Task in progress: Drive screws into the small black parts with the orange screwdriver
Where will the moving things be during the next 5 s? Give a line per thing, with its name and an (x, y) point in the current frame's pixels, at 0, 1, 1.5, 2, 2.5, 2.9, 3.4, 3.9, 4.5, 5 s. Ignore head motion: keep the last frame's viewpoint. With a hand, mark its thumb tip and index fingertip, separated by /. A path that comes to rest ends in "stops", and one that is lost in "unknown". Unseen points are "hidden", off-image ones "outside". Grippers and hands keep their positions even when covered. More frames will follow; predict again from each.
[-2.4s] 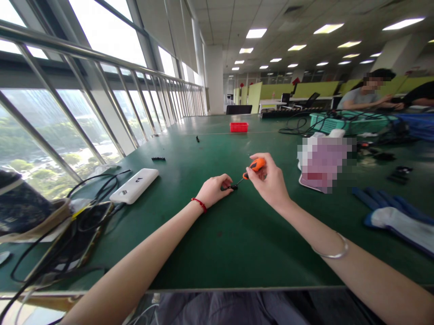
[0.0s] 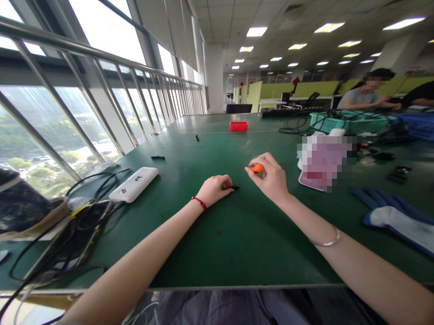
orange screwdriver: (256, 168) (246, 185) (253, 183) (256, 181) (257, 181) (258, 181) hidden hidden hidden (259, 191)
small black plastic part: (233, 187) (233, 187) (234, 186) (235, 187) (236, 185) (236, 183) (237, 182) (237, 182) (238, 181) (240, 179)
right hand: (248, 169)/(251, 169) (239, 190)/(240, 187) (239, 187)/(239, 186) (239, 188)/(237, 187) (239, 188)/(238, 186) (241, 186)/(239, 185) (240, 185)/(239, 184) (242, 184)/(240, 184) (241, 183)/(237, 183) (242, 181)/(241, 181)

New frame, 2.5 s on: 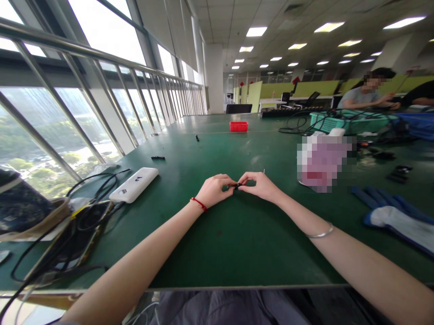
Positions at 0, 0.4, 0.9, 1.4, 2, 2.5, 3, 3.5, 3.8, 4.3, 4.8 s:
orange screwdriver: (256, 181) (257, 181) hidden hidden hidden (259, 191) stops
small black plastic part: (235, 185) (236, 183) (236, 182) (237, 182) (237, 182) (239, 179) (241, 172) (243, 173) (244, 179) (242, 184) (242, 184)
left hand: (233, 188)/(237, 188) (233, 186)/(235, 186) (233, 186)/(237, 185) (233, 186)/(234, 186) (235, 187)/(235, 187) (236, 184)/(236, 184) (240, 176)/(241, 174) (242, 181)/(242, 176) (244, 186)/(243, 180) (243, 188)/(242, 190) (241, 187)/(239, 188)
right hand: (239, 188)/(238, 186) (241, 186)/(239, 185) (240, 185)/(239, 184) (241, 184)/(240, 184) (240, 183)/(237, 183) (242, 181)/(241, 181) (243, 175)/(243, 174) (247, 173)/(245, 173) (248, 180)/(247, 179) (245, 185)/(244, 186) (246, 184)/(244, 183)

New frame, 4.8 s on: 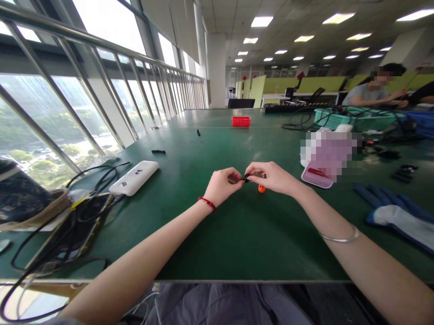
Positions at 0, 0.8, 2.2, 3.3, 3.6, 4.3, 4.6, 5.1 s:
left hand: (243, 182)/(241, 183) (232, 179)/(236, 173) (233, 174)/(235, 176) (235, 174)/(235, 177) (235, 174)/(236, 177) (237, 178)/(236, 176) (237, 178)/(235, 178) (246, 188)/(245, 187)
right hand: (249, 179)/(246, 178) (244, 178)/(243, 172) (242, 179)/(242, 179) (242, 178)/(242, 178) (242, 177)/(242, 177) (243, 177)/(242, 176) (242, 177)/(240, 177) (266, 172)/(254, 171)

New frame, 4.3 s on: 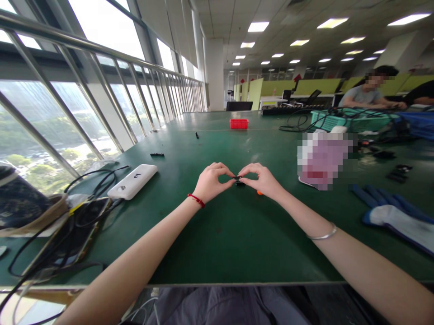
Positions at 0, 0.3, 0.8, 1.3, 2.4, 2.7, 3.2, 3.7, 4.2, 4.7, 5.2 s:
orange screwdriver: hidden hidden (260, 185) (258, 185) (255, 185) (255, 185) (250, 182) (266, 163) (260, 165) (260, 162) (259, 160)
small black plastic part: (241, 183) (241, 183) (241, 185) (197, 164) (164, 173) (164, 174) (168, 174) (234, 188) stops
left hand: (234, 181)/(233, 179) (234, 181)/(232, 180) (243, 190)/(242, 190) (201, 167)/(199, 168) (167, 172)/(156, 175) (168, 172)/(157, 176) (171, 174)/(166, 176) (235, 191)/(235, 190) stops
right hand: (240, 179)/(239, 179) (239, 180)/(237, 179) (263, 174)/(251, 174) (264, 181)/(249, 175) (261, 182)/(249, 177) (261, 181)/(250, 177) (255, 182)/(250, 179) (258, 158)/(267, 162) (252, 165)/(261, 165) (256, 164)/(263, 151) (255, 161)/(262, 148)

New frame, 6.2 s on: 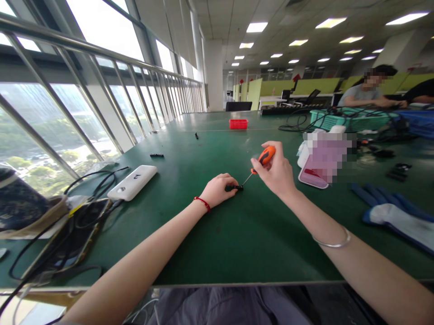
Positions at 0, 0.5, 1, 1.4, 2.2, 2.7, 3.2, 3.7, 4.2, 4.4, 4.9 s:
orange screwdriver: (261, 162) (262, 167) (261, 168) (257, 170) (262, 171) (261, 172) (260, 171) (255, 166) (258, 166) (257, 168) (257, 164)
right hand: (253, 161)/(262, 150) (254, 161)/(260, 150) (251, 163)/(256, 155) (249, 164)/(254, 154) (259, 163)/(259, 172) (258, 164)/(258, 173) (257, 165)/(258, 165) (252, 166)/(255, 154) stops

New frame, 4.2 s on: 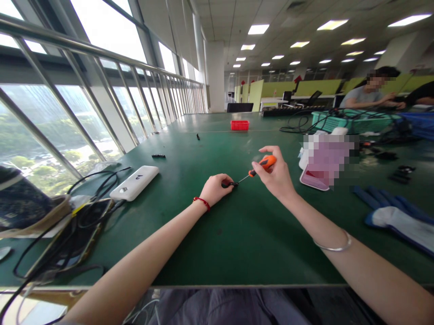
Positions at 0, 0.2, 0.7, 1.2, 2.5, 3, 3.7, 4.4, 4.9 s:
orange screwdriver: (260, 168) (259, 170) (259, 166) (261, 171) (261, 172) (261, 174) (257, 175) stops
right hand: (254, 165)/(258, 155) (254, 166)/(257, 156) (254, 169)/(259, 153) (251, 167)/(256, 159) (255, 164)/(258, 174) (254, 167)/(255, 177) (249, 168)/(252, 165) (250, 172)/(253, 181) (245, 172)/(249, 169)

